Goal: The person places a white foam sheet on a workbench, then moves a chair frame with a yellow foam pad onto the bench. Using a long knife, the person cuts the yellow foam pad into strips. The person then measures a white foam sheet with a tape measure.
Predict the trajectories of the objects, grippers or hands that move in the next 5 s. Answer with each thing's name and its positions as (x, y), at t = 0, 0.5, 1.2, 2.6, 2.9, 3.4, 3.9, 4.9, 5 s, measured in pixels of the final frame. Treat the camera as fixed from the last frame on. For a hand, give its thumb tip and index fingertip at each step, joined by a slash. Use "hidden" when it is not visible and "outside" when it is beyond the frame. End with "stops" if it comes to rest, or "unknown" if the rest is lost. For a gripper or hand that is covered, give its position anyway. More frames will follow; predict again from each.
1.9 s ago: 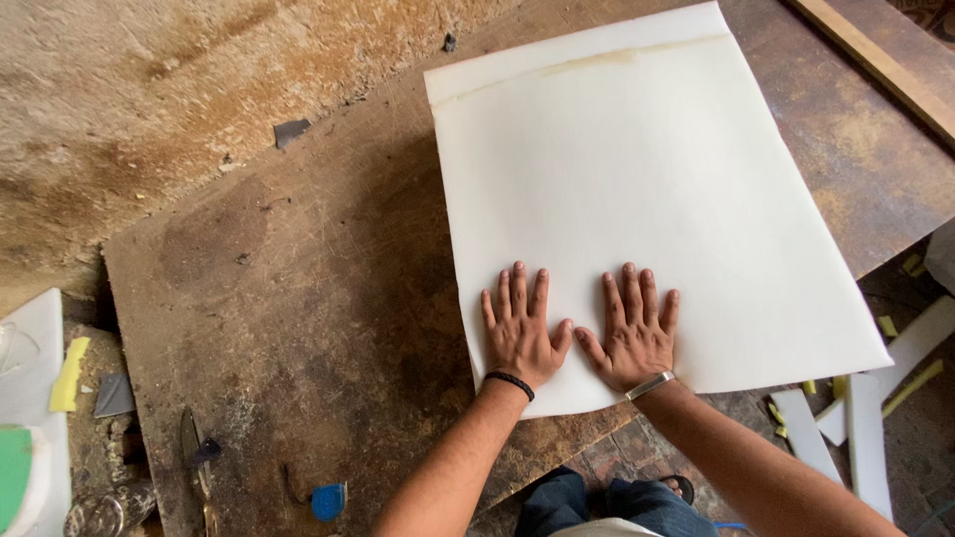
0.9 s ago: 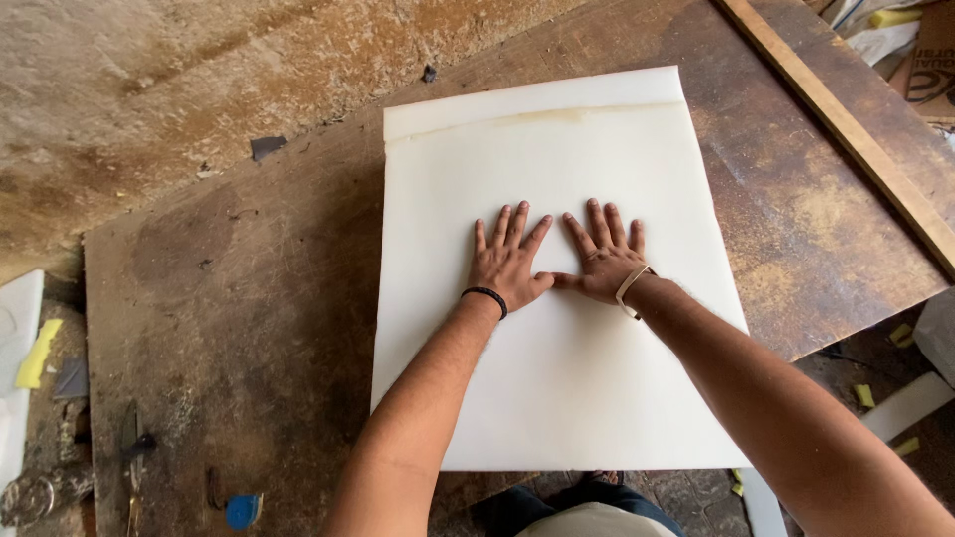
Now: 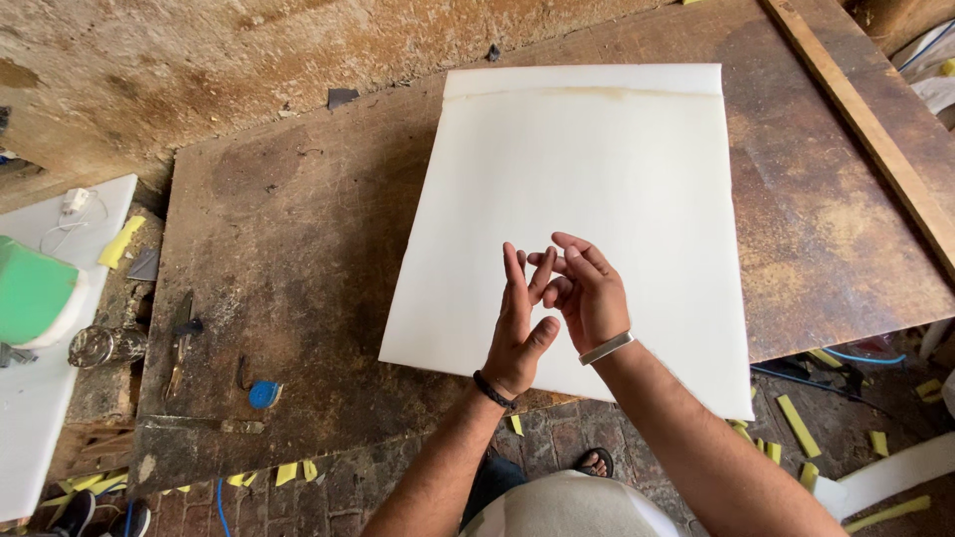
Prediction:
white foam seat cushion: (575, 231) (575, 231) (568, 245) outside outside outside outside outside outside
left hand: (549, 322)/(506, 245) (534, 343)/(502, 254) (440, 261)/(418, 265) outside outside outside outside outside outside
right hand: (571, 249)/(549, 242) (545, 264)/(546, 262) (695, 234)/(733, 236) (196, 513)/(212, 492) outside outside outside outside outside

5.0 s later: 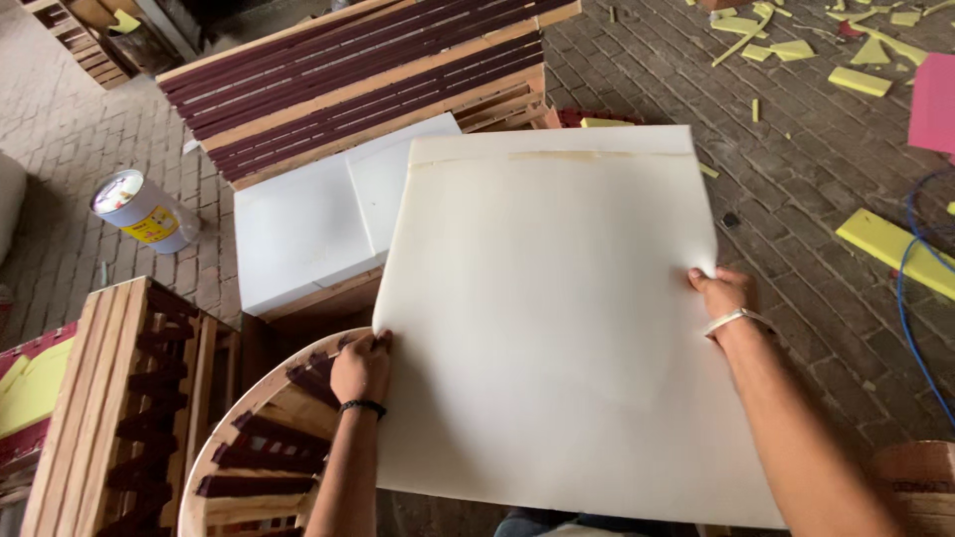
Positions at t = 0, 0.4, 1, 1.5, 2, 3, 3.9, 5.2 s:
white foam seat cushion: (555, 310) (510, 201) (502, 128) (461, 45) (435, 26) (410, 28) stops
red webbed seat frame with yellow foam pad: (600, 119) (600, 119) (600, 119) (600, 119) (600, 119) (611, 84) (559, 59) (450, 353)
left hand: (389, 331)/(384, 350) (387, 280)/(384, 299) (399, 240)/(398, 256) (382, 201)/(386, 215) (388, 192)/(361, 181) (575, 193)/(540, 198) (558, 173)/(532, 163) (521, 344)/(498, 370)
right hand: (690, 272)/(692, 278) (650, 237)/(653, 247) (627, 208)/(639, 209) (571, 147)/(570, 151) (550, 167)/(554, 165) (554, 142)/(571, 134) (555, 101)/(563, 111) (484, 224)/(483, 233)

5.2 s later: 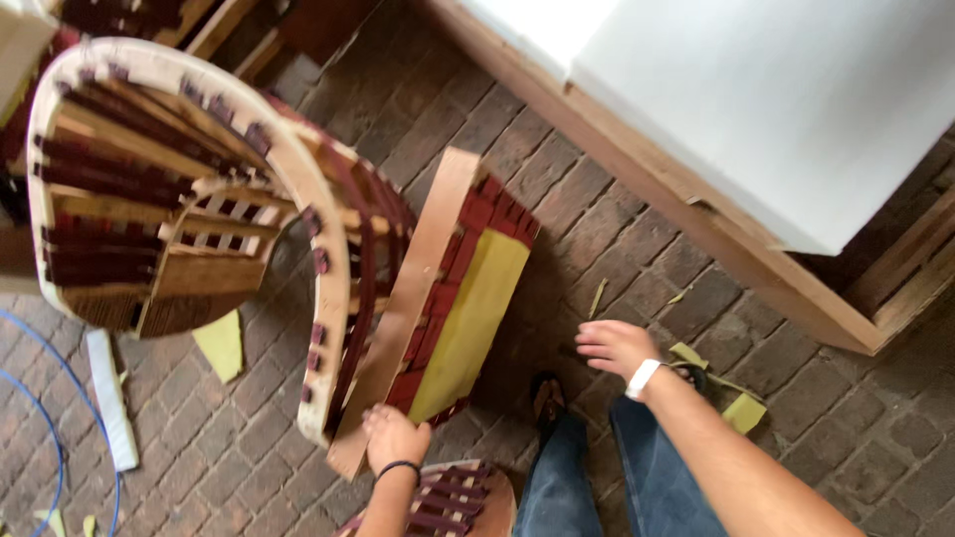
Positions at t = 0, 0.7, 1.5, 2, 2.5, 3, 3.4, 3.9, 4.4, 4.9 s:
white foam seat cushion: (776, 90) (776, 90) outside outside outside outside outside stops
red webbed seat frame with yellow foam pad: (445, 313) (397, 13) stops
left hand: (419, 424)/(374, 403) (598, 49)/(586, 11) outside outside (537, 28)/(528, 5) (557, 53)/(555, 11) (537, 66)/(547, 43) (557, 63)/(553, 57) (559, 53)/(550, 50) (551, 80)/(537, 84)
right hand: (591, 330)/(583, 327) (801, 56)/(830, 58) (674, 28)/(680, 37) (732, 127)/(741, 142) (689, 125)/(725, 147) (678, 105)/(725, 63) (618, 42)/(639, 11) (633, 12)/(645, 4) outside outside

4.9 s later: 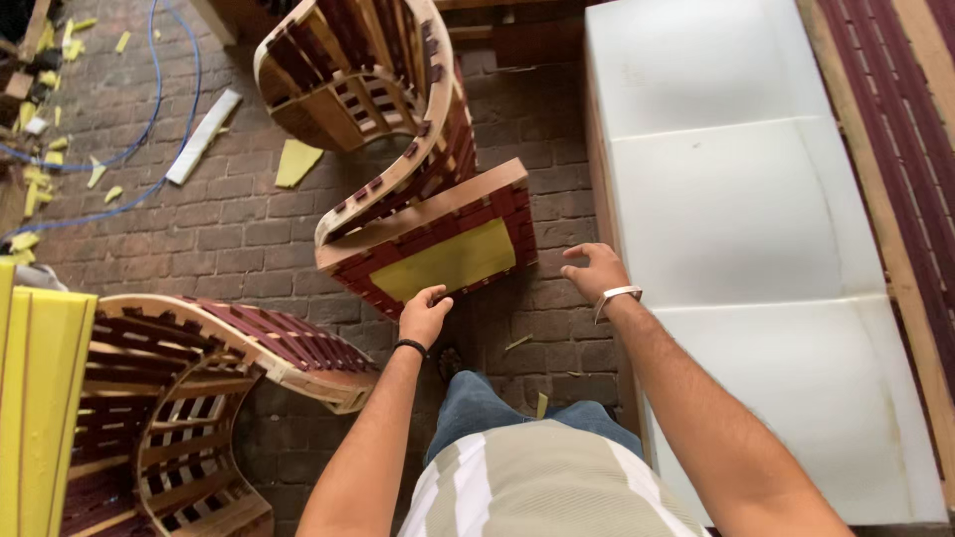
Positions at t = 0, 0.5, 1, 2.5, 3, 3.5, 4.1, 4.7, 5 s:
red webbed seat frame with yellow foam pad: (436, 251) (436, 251) (431, 322) (64, 119) (71, 7) outside outside outside outside
left hand: (449, 301)/(441, 288) (455, 304)/(446, 293) (435, 409)/(427, 393) (274, 305)/(303, 311) (201, 223)/(225, 224) (149, 153)/(179, 150) (56, 42)/(85, 64) outside outside
right hand: (566, 271)/(570, 256) (520, 286)/(522, 257) (508, 318)/(504, 265) (175, 108)/(197, 88) (134, 21)/(167, 17) outside outside outside outside

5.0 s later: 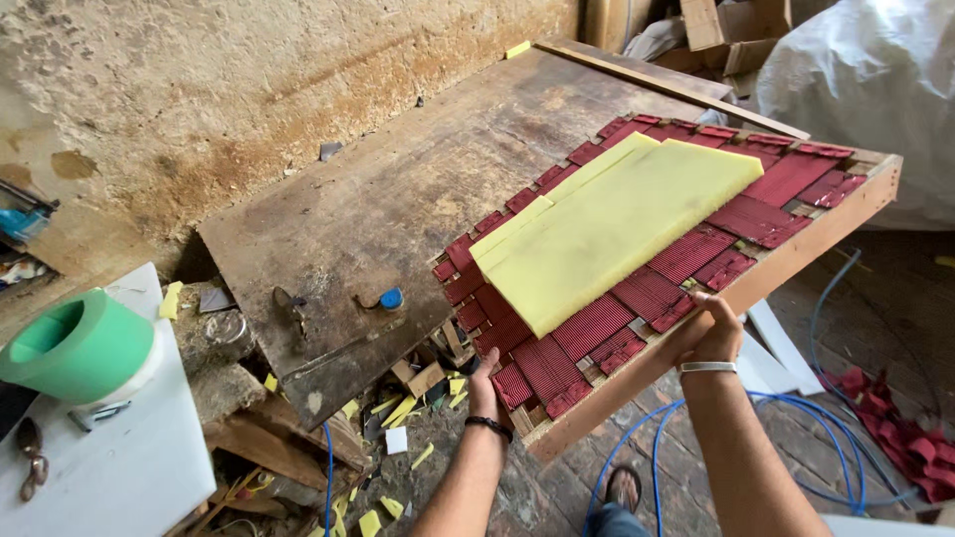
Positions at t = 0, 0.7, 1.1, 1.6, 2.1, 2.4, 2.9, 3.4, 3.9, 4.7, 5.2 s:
red webbed seat frame with yellow foam pad: (642, 254) (537, 179) (529, 182) (520, 182) stops
long saw-blade knife: (346, 349) (346, 349) (346, 349) (346, 349) (346, 349) (340, 352) (350, 347) (427, 191) (439, 149) (424, 162) (421, 165)
left hand: (496, 352)/(488, 369) (461, 234)/(453, 234) (457, 251)/(438, 250) (452, 263)/(439, 263) (404, 315)/(397, 328) (384, 332)/(372, 349) (386, 334)/(387, 339) (468, 221)/(461, 214) (440, 201)/(439, 203) (425, 184)/(425, 189) (422, 188)/(422, 193)
right hand: (704, 297)/(704, 292) (579, 198)/(576, 228) (558, 214)/(561, 227) (489, 194)/(488, 203) (444, 237)/(442, 245) (432, 257)/(432, 263) (440, 250)/(440, 257) (468, 197)/(463, 214) (455, 184)/(460, 188) (448, 186)/(442, 177) (453, 192)/(446, 183)

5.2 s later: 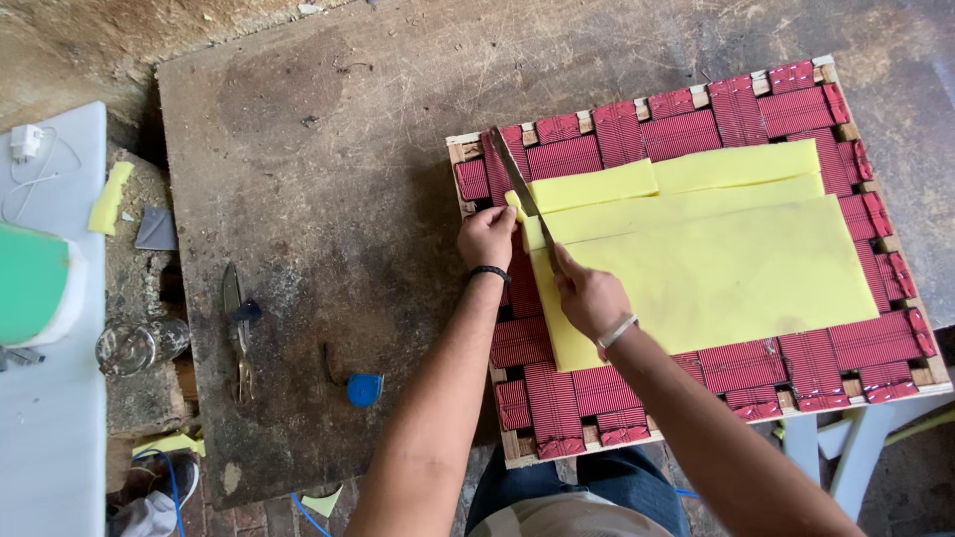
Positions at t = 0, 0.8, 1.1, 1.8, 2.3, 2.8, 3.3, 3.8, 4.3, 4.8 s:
red webbed seat frame with yellow foam pad: (683, 257) (683, 257) (683, 257) (683, 257) (683, 257) (702, 240) (679, 253) (695, 268) (666, 281) (671, 275)
long saw-blade knife: (528, 206) (580, 332) (582, 358) (616, 307) (682, 275) (730, 168) (676, 231) (700, 245) (589, 218) (539, 158)
long thin yellow foam strip: hidden (553, 294) (553, 294) (538, 350) (541, 385) (589, 512) hidden hidden hidden hidden
small flat yellow foam offcut: (515, 204) (509, 253) (505, 249) hidden hidden hidden hidden hidden hidden hidden
small yellow foam chunk: hidden (525, 225) (525, 225) (522, 224) (503, 211) (484, 199) (466, 188) stops
left hand: (514, 207)/(510, 209) (507, 256)/(501, 256) (505, 255)/(499, 255) (532, 255)/(517, 230) (526, 303)/(531, 289) (571, 385)/(540, 363) (644, 415)/(649, 376) (509, 350)/(540, 328) (540, 297)/(519, 267) (543, 299)/(521, 269)
right hand: (562, 284)/(558, 249) (590, 371)/(588, 338) (593, 398)/(586, 359) (618, 398)/(633, 357) (669, 359)/(686, 320) (757, 226)/(760, 219) (741, 220)/(737, 214) (756, 283)/(756, 276) (620, 269)/(625, 265) (564, 209)/(558, 182)

